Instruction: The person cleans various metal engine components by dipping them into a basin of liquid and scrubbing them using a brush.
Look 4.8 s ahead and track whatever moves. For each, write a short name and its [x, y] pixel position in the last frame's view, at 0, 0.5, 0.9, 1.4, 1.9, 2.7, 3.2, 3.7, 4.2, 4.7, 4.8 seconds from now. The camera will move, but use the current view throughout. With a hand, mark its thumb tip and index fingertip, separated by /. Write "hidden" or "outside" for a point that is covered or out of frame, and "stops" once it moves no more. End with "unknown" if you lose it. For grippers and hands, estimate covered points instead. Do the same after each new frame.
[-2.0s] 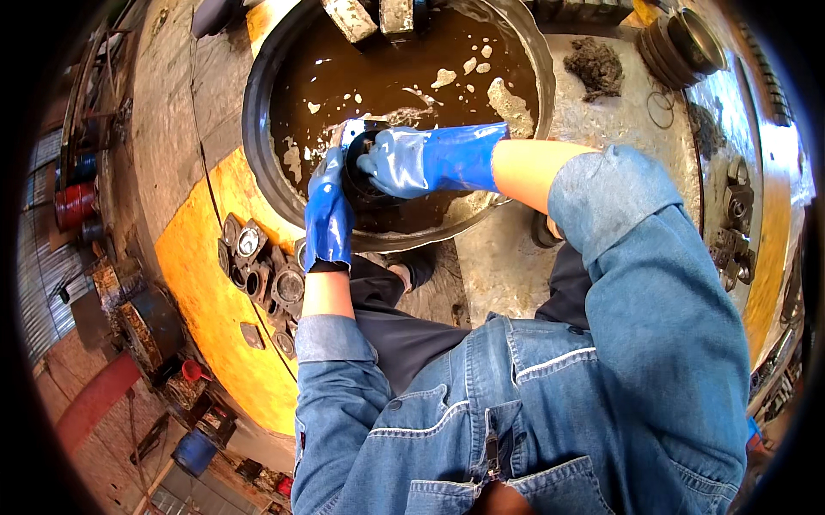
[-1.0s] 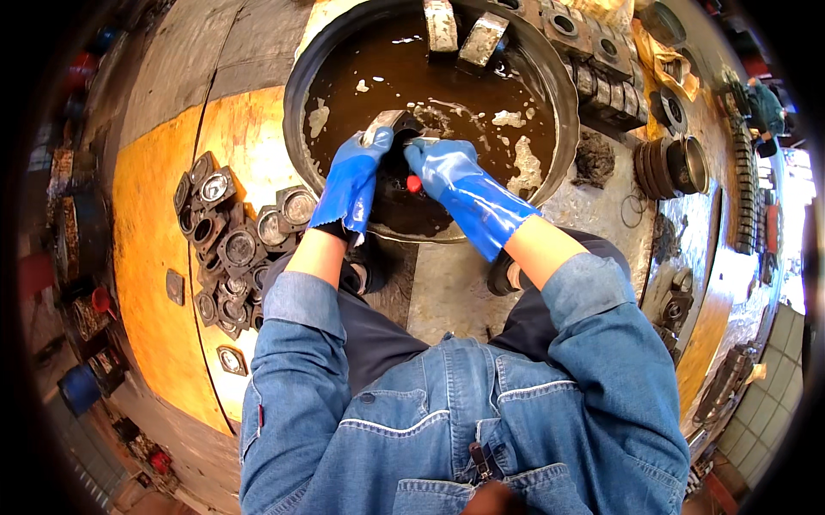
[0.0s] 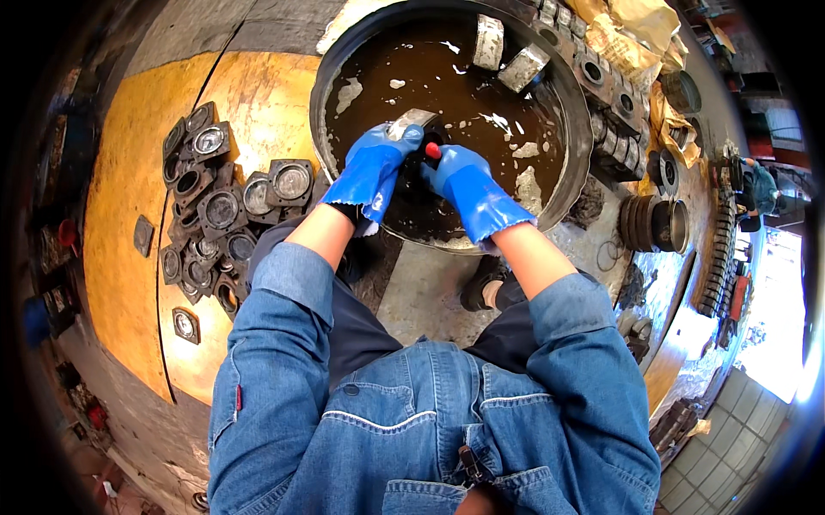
square metal bearing housing: [415, 136] [419, 135] [423, 135] [425, 133] stops
brush with red-tipped handle: [431, 156] [453, 158] [451, 162] [448, 165] [461, 163] [448, 167] [449, 163] [443, 164] [450, 155] [439, 160] [452, 160]
right hand: [427, 171]/[439, 164] [441, 162]/[449, 158] [428, 172]/[439, 169] [445, 165]/[450, 154] [437, 176]/[449, 169] [445, 160]/[450, 149] [431, 179]/[442, 174] [445, 172]/[448, 158] [439, 173]/[448, 160] [439, 175]/[444, 164] [446, 166]/[450, 156]

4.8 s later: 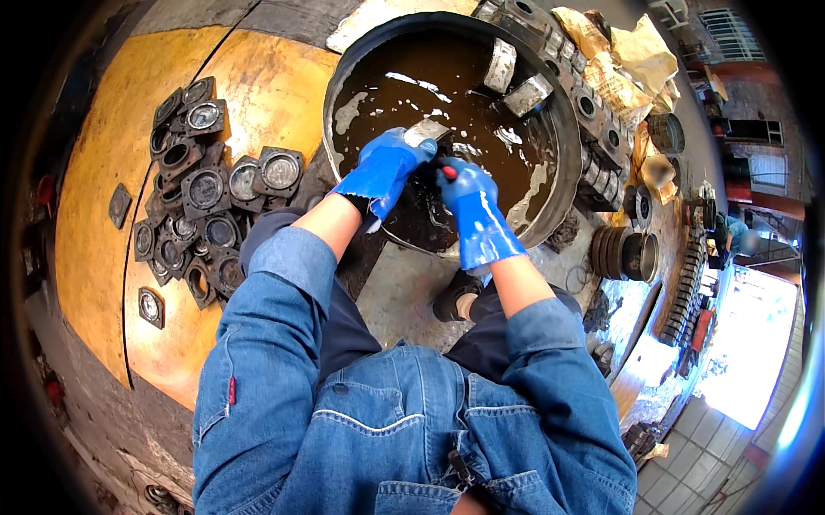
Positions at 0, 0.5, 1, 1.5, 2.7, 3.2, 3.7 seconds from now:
square metal bearing housing: [427, 139] [422, 143] [451, 168] [454, 171] [445, 173] [455, 173] [413, 165]
brush with red-tipped handle: [446, 171] [475, 193] [514, 182] [485, 180] [501, 166] [511, 154] [516, 150]
left hand: [431, 145]/[412, 139] [431, 163]/[406, 137] [430, 188]/[434, 145] [446, 154]/[441, 133] [424, 93]/[434, 106] [433, 92]/[449, 113] [465, 148]/[474, 166]
right hand: [439, 176]/[444, 167] [465, 179]/[461, 185] [516, 177]/[507, 172] [484, 171]/[472, 170] [486, 159]/[482, 172] [511, 160]/[506, 145] [515, 143]/[506, 146]

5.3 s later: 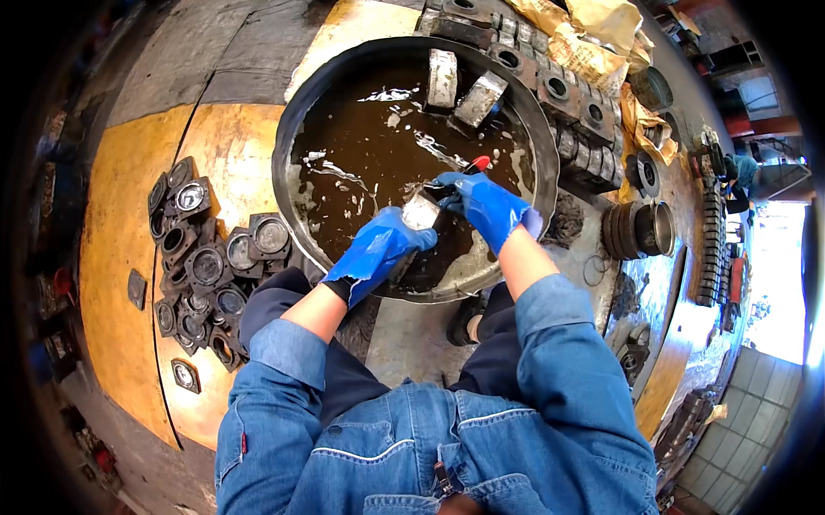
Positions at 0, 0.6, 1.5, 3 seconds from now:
square metal bearing housing: [418, 219] [419, 218] [422, 204] [368, 205]
brush with red-tipped handle: [454, 180] [458, 172] [492, 187] [410, 202]
left hand: [431, 236]/[417, 232] [424, 250]/[397, 226] [425, 215]/[430, 208] [351, 186]/[355, 182]
right hand: [446, 174]/[435, 178] [454, 165]/[445, 167] [487, 176]/[481, 182] [400, 198]/[396, 200]

